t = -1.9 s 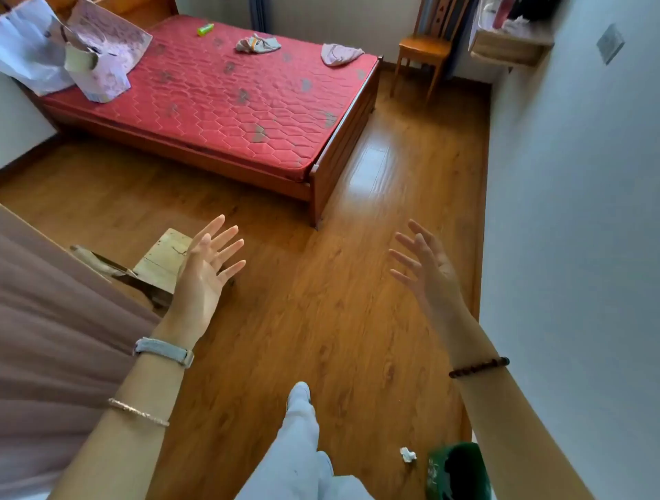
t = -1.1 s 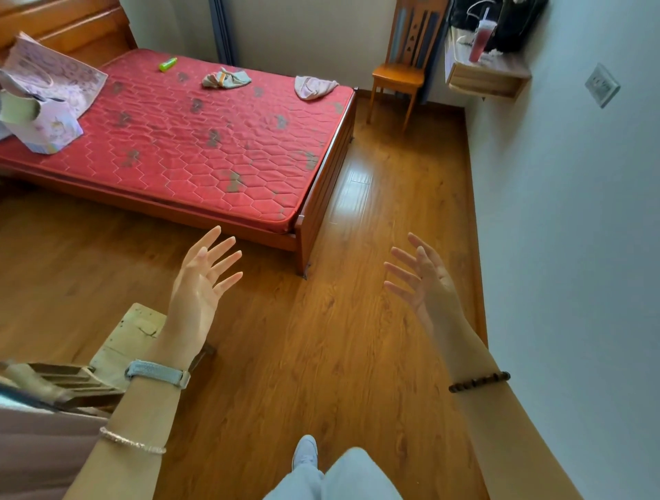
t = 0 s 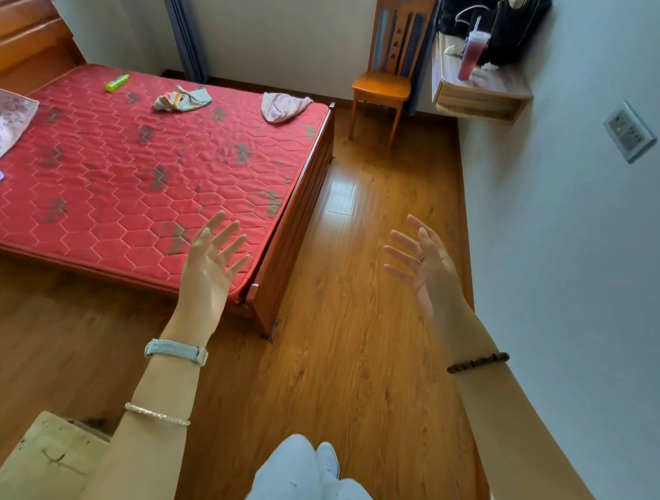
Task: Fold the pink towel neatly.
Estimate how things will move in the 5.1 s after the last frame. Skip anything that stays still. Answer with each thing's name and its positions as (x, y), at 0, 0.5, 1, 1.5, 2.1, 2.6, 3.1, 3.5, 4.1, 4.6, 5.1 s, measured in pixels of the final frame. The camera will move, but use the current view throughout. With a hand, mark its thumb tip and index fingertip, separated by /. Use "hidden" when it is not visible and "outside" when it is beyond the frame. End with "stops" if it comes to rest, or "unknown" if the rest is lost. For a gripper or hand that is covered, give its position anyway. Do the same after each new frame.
left hand: (212, 229)/(226, 213) (264, 152)/(272, 146) (288, 98)/(293, 99) (322, 74)/(323, 75) (337, 50)/(339, 49) (314, 13)/(312, 16) (316, 11)/(316, 16) outside outside outside outside
right hand: (416, 230)/(405, 218) (417, 158)/(411, 153) (411, 115)/(406, 115) (425, 79)/(419, 80) (423, 53)/(418, 55) (393, 21)/(389, 25) (383, 8)/(379, 11) outside outside outside outside

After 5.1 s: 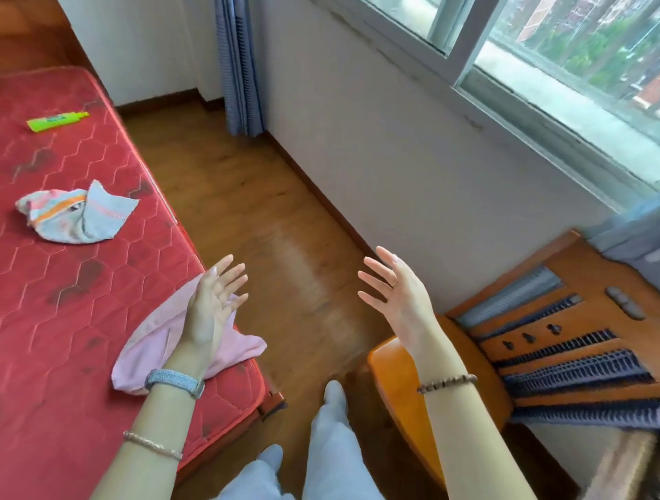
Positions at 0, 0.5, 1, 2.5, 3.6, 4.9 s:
pink towel: (170, 338) (170, 338) (170, 338) (170, 338) (170, 342) outside
left hand: (215, 268)/(233, 257) (241, 256)/(251, 246) (152, 266)/(159, 253) (123, 337)/(115, 346) (178, 318)/(176, 324) outside
right hand: (387, 254)/(376, 248) (370, 193)/(357, 192) (270, 157)/(257, 161) (86, 230)/(89, 239) (188, 303)/(180, 301) outside

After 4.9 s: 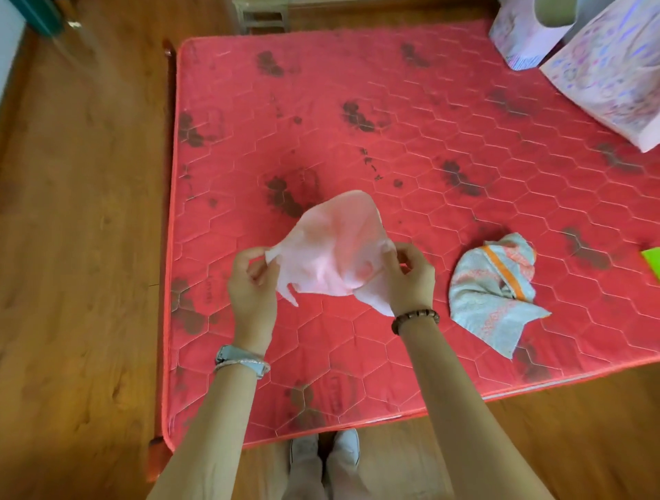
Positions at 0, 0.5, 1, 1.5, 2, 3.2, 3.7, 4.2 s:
pink towel: (334, 250) (325, 302) (325, 303) (325, 326) (319, 351) (313, 318) (320, 285) (322, 246)
left hand: (276, 260)/(272, 253) (329, 338)/(327, 332) (319, 328)/(323, 325) (301, 323)/(302, 330) (285, 322)/(291, 324) (220, 301)/(229, 292) (225, 258)/(229, 250) (229, 253)/(231, 234)
right hand: (388, 246)/(383, 253) (356, 300)/(356, 299) (353, 303)/(355, 304) (350, 334)/(364, 318) (354, 321)/(355, 322) (403, 312)/(401, 297) (422, 272)/(421, 263) (416, 248)/(414, 246)

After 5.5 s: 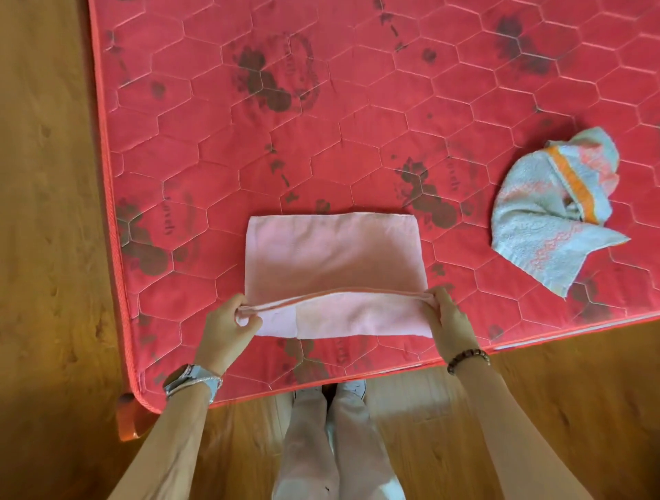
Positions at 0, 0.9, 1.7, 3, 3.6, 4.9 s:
pink towel: (335, 276) (335, 300) (334, 278) (334, 278) (334, 278) (329, 286)
left hand: (252, 319)/(251, 320) (262, 258)/(247, 257) (284, 222)/(273, 191) (302, 292)/(288, 263) (315, 328)/(301, 299) (406, 323)/(401, 322)
right hand: (424, 305)/(424, 300) (410, 274)/(412, 256) (386, 227)/(382, 198) (359, 284)/(375, 256) (343, 331)/(353, 302) (397, 327)/(394, 321)

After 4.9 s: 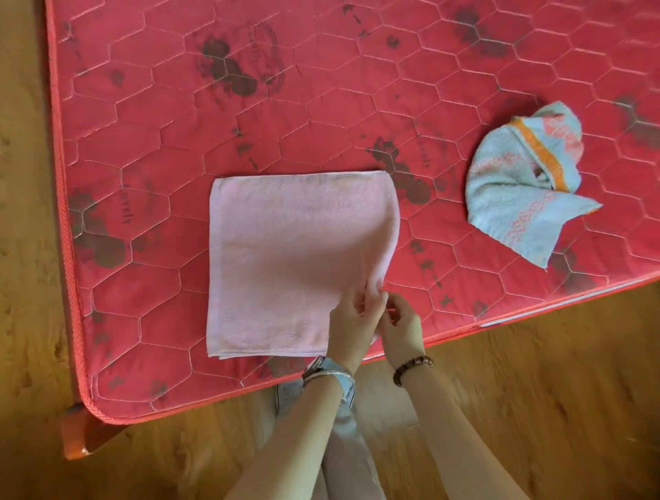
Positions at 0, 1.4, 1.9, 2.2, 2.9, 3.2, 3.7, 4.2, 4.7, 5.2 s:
pink towel: (301, 263) (252, 268) (249, 262) (249, 262) (249, 262) (249, 262) (249, 262) (255, 262) (261, 254) (274, 242)
left hand: (384, 294)/(379, 293) (224, 322)/(224, 319) (213, 314)/(196, 291) (246, 260)/(226, 232) (256, 288)/(232, 259) (229, 313)/(216, 281) (204, 336)/(213, 298) (214, 351)/(224, 315) (235, 293)/(224, 273) (235, 217)/(235, 225)
right hand: (376, 302)/(373, 297) (238, 209)/(244, 190) (236, 220)/(223, 203) (234, 226)/(221, 203) (266, 269)/(268, 237) (289, 282)/(286, 252) (286, 321)/(278, 298) (288, 313)/(283, 302) (300, 250)/(295, 258) (313, 213)/(322, 234)

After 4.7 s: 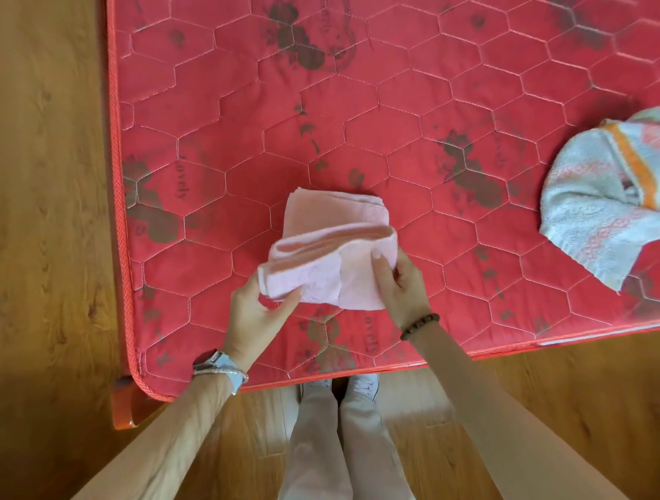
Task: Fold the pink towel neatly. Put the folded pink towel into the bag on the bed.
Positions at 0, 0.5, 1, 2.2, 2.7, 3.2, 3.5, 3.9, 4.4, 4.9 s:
pink towel: (332, 250) (338, 236) (339, 235) (341, 239) (336, 240) (332, 224) (318, 213) (247, 391) hidden hidden
left hand: (301, 288)/(288, 265) (301, 206)/(295, 212) (295, 200)/(282, 201) (313, 235)/(295, 198) (300, 229)/(293, 237) (287, 211)/(282, 214) (247, 197)/(250, 201) outside/(59, 337) unknown
right hand: (375, 251)/(365, 258) (381, 209)/(389, 233) (384, 210)/(393, 221) (356, 258)/(372, 222) (379, 235)/(385, 246) (381, 207)/(381, 226) (396, 182)/(391, 205) (477, 255)/(425, 277) unknown

